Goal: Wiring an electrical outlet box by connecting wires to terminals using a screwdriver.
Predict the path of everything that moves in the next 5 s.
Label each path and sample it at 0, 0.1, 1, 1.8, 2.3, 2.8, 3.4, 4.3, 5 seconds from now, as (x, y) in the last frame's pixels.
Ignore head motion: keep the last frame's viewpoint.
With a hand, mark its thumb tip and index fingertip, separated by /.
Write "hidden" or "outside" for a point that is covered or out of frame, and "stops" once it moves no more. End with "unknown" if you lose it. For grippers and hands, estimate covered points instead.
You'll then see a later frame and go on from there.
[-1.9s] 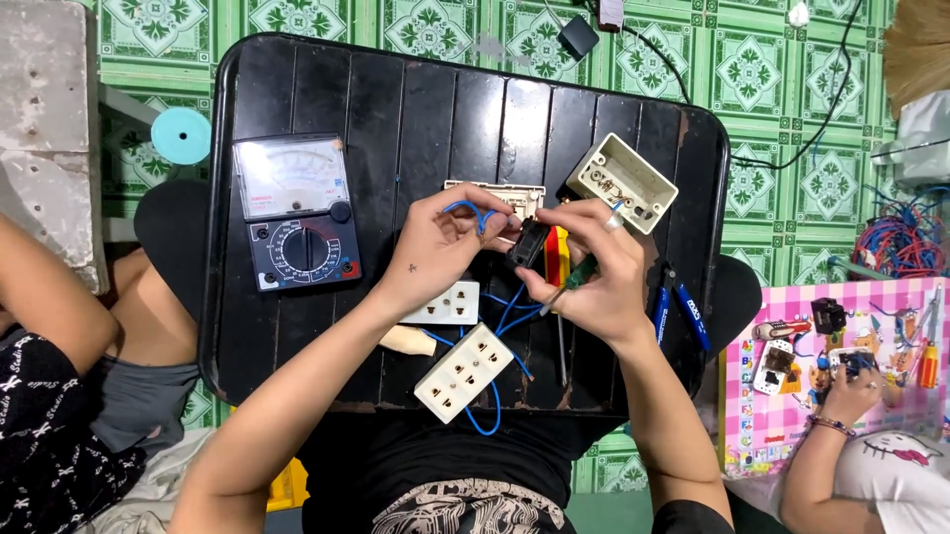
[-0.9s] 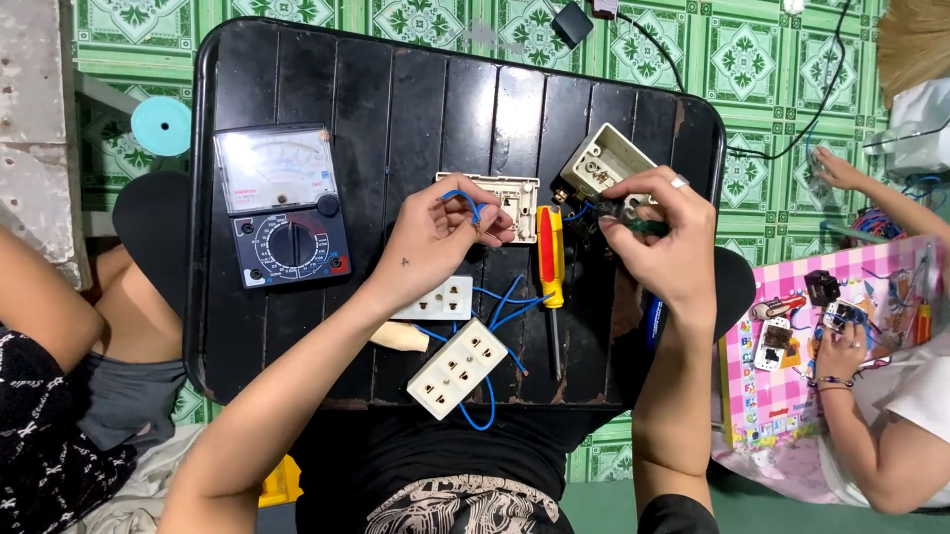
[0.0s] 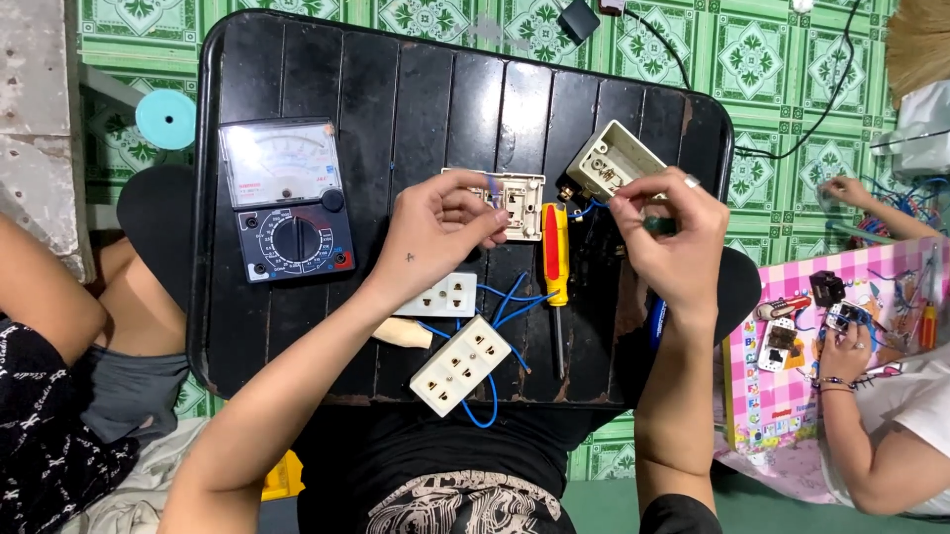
short curled blue wire: (491, 188) (510, 198) (515, 238) (568, 279) (594, 299) stops
black socket module: hidden hidden hidden hidden (590, 250) (589, 237) (535, 207) (518, 193) (515, 202)
small green-handled screwdriver: (656, 227) (640, 239) (637, 235) (634, 238) (681, 207) (692, 227) (654, 226) (618, 230) (597, 231)
left hand: (499, 216)/(499, 188) (503, 225)/(499, 194) (429, 152)/(454, 144) (483, 207)/(486, 205) (552, 243)/(564, 229) (578, 253)/(594, 213) (513, 232)/(533, 168) (509, 211)/(508, 167) (506, 215)/(506, 179)
right hand: (613, 193)/(617, 194) (590, 217)/(599, 211) (613, 188)/(602, 193) (609, 231)/(618, 228) (676, 205)/(668, 206) (681, 203)/(676, 200) (635, 199)/(630, 205) (600, 226)/(599, 213) (580, 231)/(582, 212)

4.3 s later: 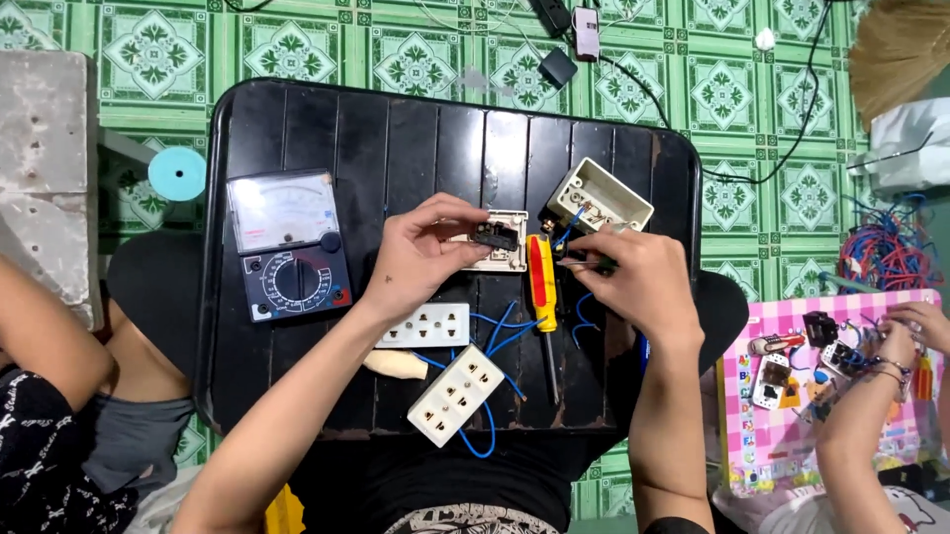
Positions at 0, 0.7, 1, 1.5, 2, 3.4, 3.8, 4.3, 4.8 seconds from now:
black socket module: (496, 236) (495, 244) (495, 236) (508, 262) (511, 272) (512, 282) (511, 277) (510, 283) (479, 243)
small green-handled screwdriver: (594, 264) (577, 266) (600, 265) (594, 279) (593, 289) (574, 299) (575, 298) (582, 293) (586, 277)
left hand: (491, 252)/(487, 214) (488, 256)/(486, 224) (491, 250)/(489, 216) (497, 266)/(504, 234) (500, 278)/(509, 244) (500, 280)/(515, 246) (504, 280)/(516, 242) (514, 285)/(528, 269) (484, 242)/(486, 231)
right hand: (578, 261)/(575, 250) (562, 266)/(562, 249) (571, 263)/(575, 254) (538, 278)/(546, 272) (536, 289)/(544, 285) (528, 295)/(526, 284) (525, 295)/(527, 275) (523, 291)/(532, 276) (532, 279)/(555, 253)

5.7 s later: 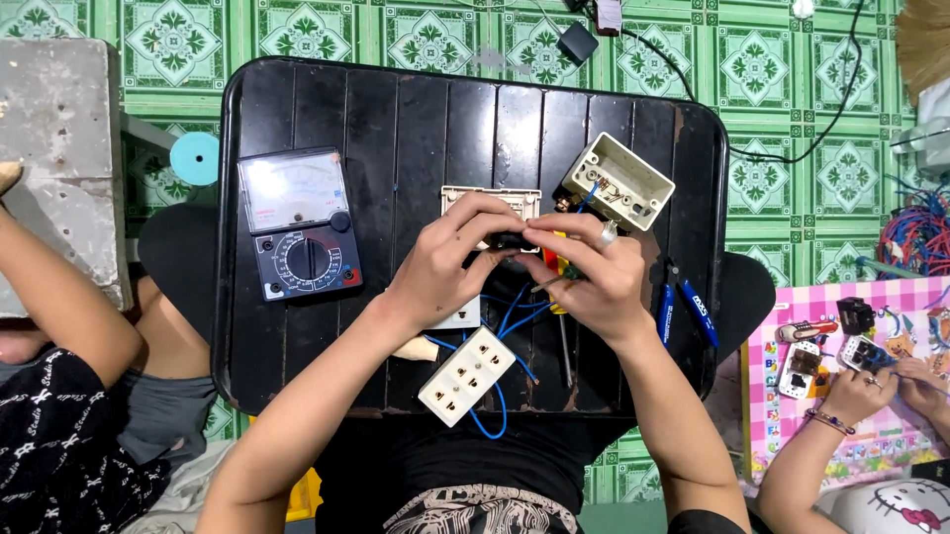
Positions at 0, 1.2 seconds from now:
cream outlet faceplate: (491, 211) (529, 208)
left hand: (515, 238)/(528, 224) (505, 232)/(516, 191)
right hand: (527, 245)/(524, 231) (550, 238)/(542, 242)

